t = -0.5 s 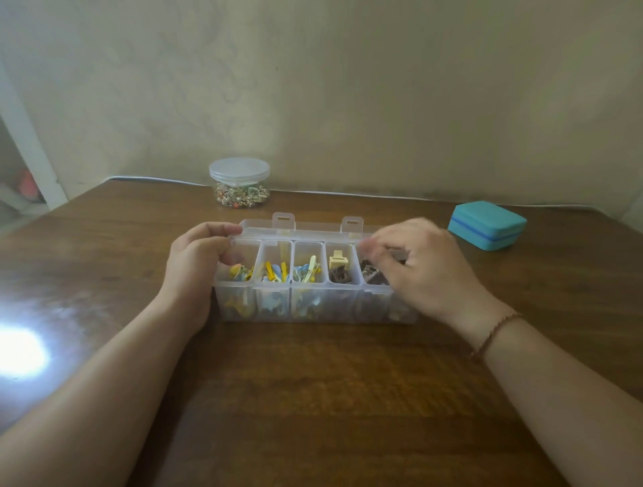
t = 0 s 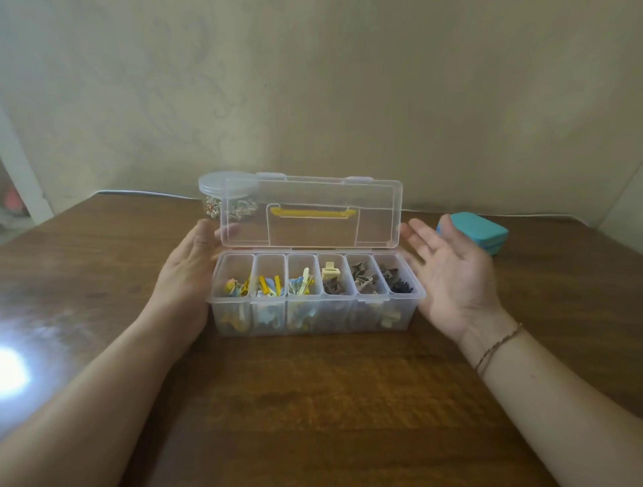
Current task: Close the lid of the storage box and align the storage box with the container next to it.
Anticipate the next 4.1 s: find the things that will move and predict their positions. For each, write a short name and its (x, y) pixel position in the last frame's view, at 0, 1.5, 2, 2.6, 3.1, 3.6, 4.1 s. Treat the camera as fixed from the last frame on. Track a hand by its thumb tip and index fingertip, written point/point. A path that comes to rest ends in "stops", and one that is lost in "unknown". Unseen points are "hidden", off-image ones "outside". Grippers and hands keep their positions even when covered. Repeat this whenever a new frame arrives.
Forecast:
clear storage box with yellow handle: (315, 287) (325, 267) (329, 207) (327, 195) stops
round clear jar of beads: (230, 196) (230, 196) (230, 196) (230, 196) (222, 177) (301, 160) (297, 162)
teal case with blue zipper: (475, 234) (475, 234) (475, 234) (475, 234) (475, 234) (466, 234) (438, 202)
left hand: (207, 212)/(241, 217) (262, 283)/(243, 243) (286, 206)/(273, 186) (264, 197)/(256, 162) (245, 181)/(208, 159) (321, 170)/(281, 127) (300, 217)/(263, 166)
right hand: (436, 216)/(404, 222) (381, 277)/(389, 245) (375, 203)/(380, 191) (362, 213)/(378, 178) (420, 232)/(430, 200) (444, 256)/(474, 226) (425, 221)/(449, 194)

